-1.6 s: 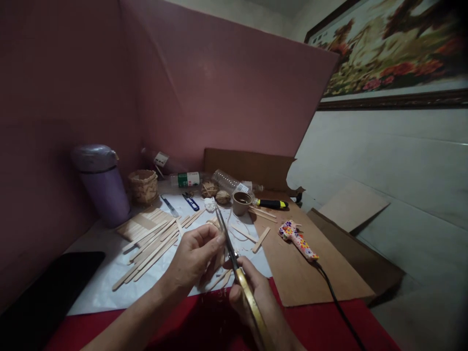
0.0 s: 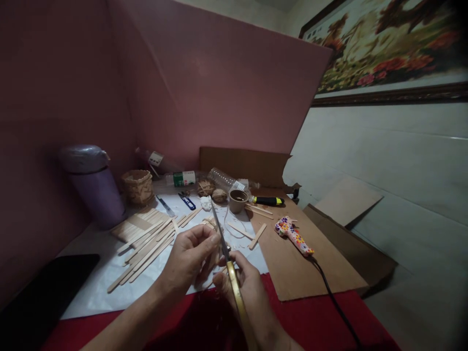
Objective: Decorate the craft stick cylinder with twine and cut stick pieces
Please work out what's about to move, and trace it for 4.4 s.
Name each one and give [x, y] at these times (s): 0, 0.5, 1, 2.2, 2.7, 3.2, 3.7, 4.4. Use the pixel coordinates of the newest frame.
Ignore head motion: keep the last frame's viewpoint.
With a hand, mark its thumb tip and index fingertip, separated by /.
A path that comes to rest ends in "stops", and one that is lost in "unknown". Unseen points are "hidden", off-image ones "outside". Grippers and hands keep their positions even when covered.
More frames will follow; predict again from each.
gold-handled scissors: [230, 263] [244, 251] [269, 265] stops
craft stick cylinder with twine bands: [207, 265] [207, 265] [207, 265] [207, 265] [207, 265] [207, 265] [203, 245] [207, 230]
small cut stick piece: [211, 224] [191, 216] [189, 218] [210, 224] [207, 232] [212, 226] [214, 229] [216, 229]
left hand: [223, 232]/[217, 247] [186, 217]/[189, 220] [181, 235]/[187, 236] [210, 220]/[211, 230] [211, 222]/[204, 237] [203, 223]/[200, 221] [211, 231]/[200, 221] [207, 222]/[212, 213]
right hand: [206, 279]/[217, 268] [252, 258]/[249, 251] [224, 217]/[220, 220] [210, 224]/[213, 226] [212, 236]/[208, 241] [214, 229]/[218, 230] [213, 231]/[219, 231] [225, 235]/[223, 240]

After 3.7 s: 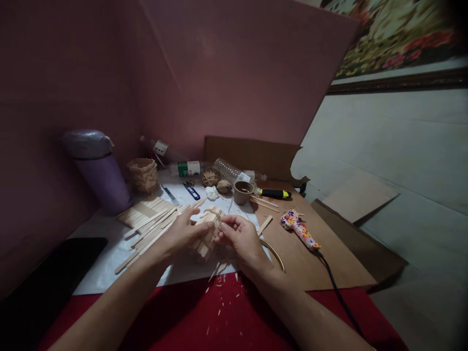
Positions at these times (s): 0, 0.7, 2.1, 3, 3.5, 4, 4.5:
craft stick cylinder with twine bands: [205, 234] [207, 216] [206, 213] [213, 213] [210, 213] stops
left hand: [214, 220]/[203, 210] [210, 211]/[215, 202] [215, 214]/[204, 196] [215, 213]/[209, 200] stops
right hand: [216, 220]/[222, 221] [229, 225]/[226, 230] [224, 219]/[223, 223] [227, 214]/[228, 223] [224, 219]/[225, 225] stops

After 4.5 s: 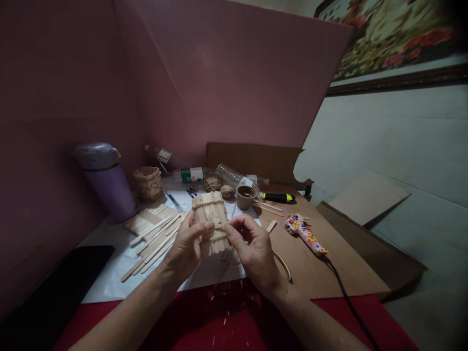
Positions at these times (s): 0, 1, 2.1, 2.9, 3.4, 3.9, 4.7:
small cut stick piece: [221, 227] [220, 227] [224, 226] [231, 227] [217, 231] [219, 231] [239, 213]
right hand: [225, 226]/[227, 232] [223, 224]/[231, 233] [231, 217]/[230, 232] [235, 222]/[233, 236] [220, 231]/[226, 237] [219, 229]/[227, 238] [240, 212]/[243, 222]

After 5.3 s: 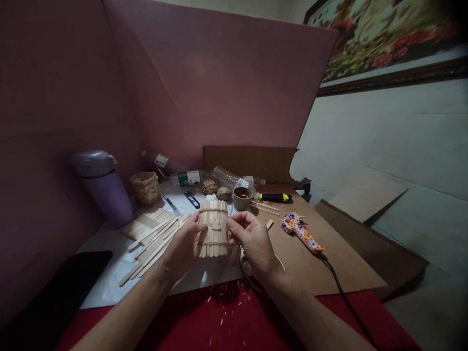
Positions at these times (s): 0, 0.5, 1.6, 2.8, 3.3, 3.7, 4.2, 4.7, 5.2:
craft stick cylinder with twine bands: [213, 229] [203, 221] [211, 223] [214, 219] [201, 222] [207, 218] [211, 214] [213, 215] [207, 220]
left hand: [211, 225]/[216, 209] [207, 221]/[201, 203] [197, 222]/[202, 198] [205, 226]/[214, 207] [207, 224]/[208, 206] [196, 213]/[206, 206] [208, 221]/[214, 211] [207, 221]/[212, 217] [209, 217]/[212, 215]
right hand: [225, 219]/[231, 221] [229, 218]/[231, 220] [218, 232]/[215, 213] [234, 222]/[217, 218] [226, 226]/[216, 221] [220, 227]/[218, 220] [222, 226]/[223, 217] [232, 219]/[218, 214] [220, 226]/[216, 224]

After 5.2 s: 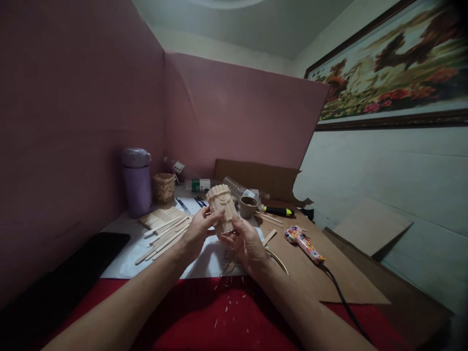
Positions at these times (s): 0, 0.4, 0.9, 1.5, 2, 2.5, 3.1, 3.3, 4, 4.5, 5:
craft stick cylinder with twine bands: [222, 209] [223, 208] [213, 206] [218, 212] [219, 215] [217, 212] [218, 212] [218, 212] [217, 211] [217, 210] [223, 214]
left hand: [224, 207]/[224, 210] [226, 213]/[226, 210] [218, 215]/[206, 194] [214, 209]/[216, 192] [225, 198]/[221, 200] [220, 211]/[217, 213] [217, 208]/[218, 211] [216, 209]/[218, 211] [225, 212]/[212, 190] [220, 204]/[217, 202] [222, 209]/[222, 205]
right hand: [233, 215]/[228, 217] [233, 215]/[227, 217] [247, 206]/[245, 210] [247, 207]/[245, 212] [243, 211]/[241, 215] [241, 212]/[240, 217] [241, 214]/[239, 218] [240, 214]/[238, 218] [239, 214]/[237, 218] [227, 221]/[234, 211] [223, 231]/[230, 213]

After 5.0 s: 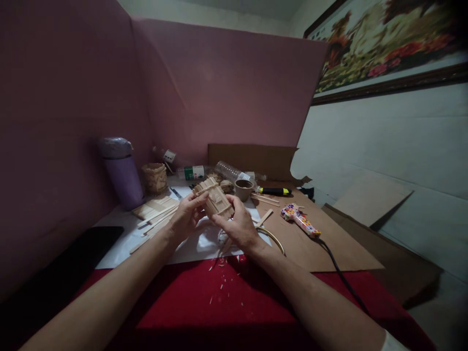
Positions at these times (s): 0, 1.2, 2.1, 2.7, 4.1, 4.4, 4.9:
craft stick cylinder with twine bands: [213, 199] [212, 198] [203, 197] [192, 192] [209, 197] stops
left hand: [211, 194]/[212, 189] [217, 203]/[219, 193] [211, 197]/[208, 184] [203, 192]/[193, 181] [222, 206]/[216, 194] stops
right hand: [214, 216]/[221, 198] [213, 215]/[220, 198] [231, 193]/[231, 190] [227, 216]/[223, 222] [221, 208]/[221, 213] stops

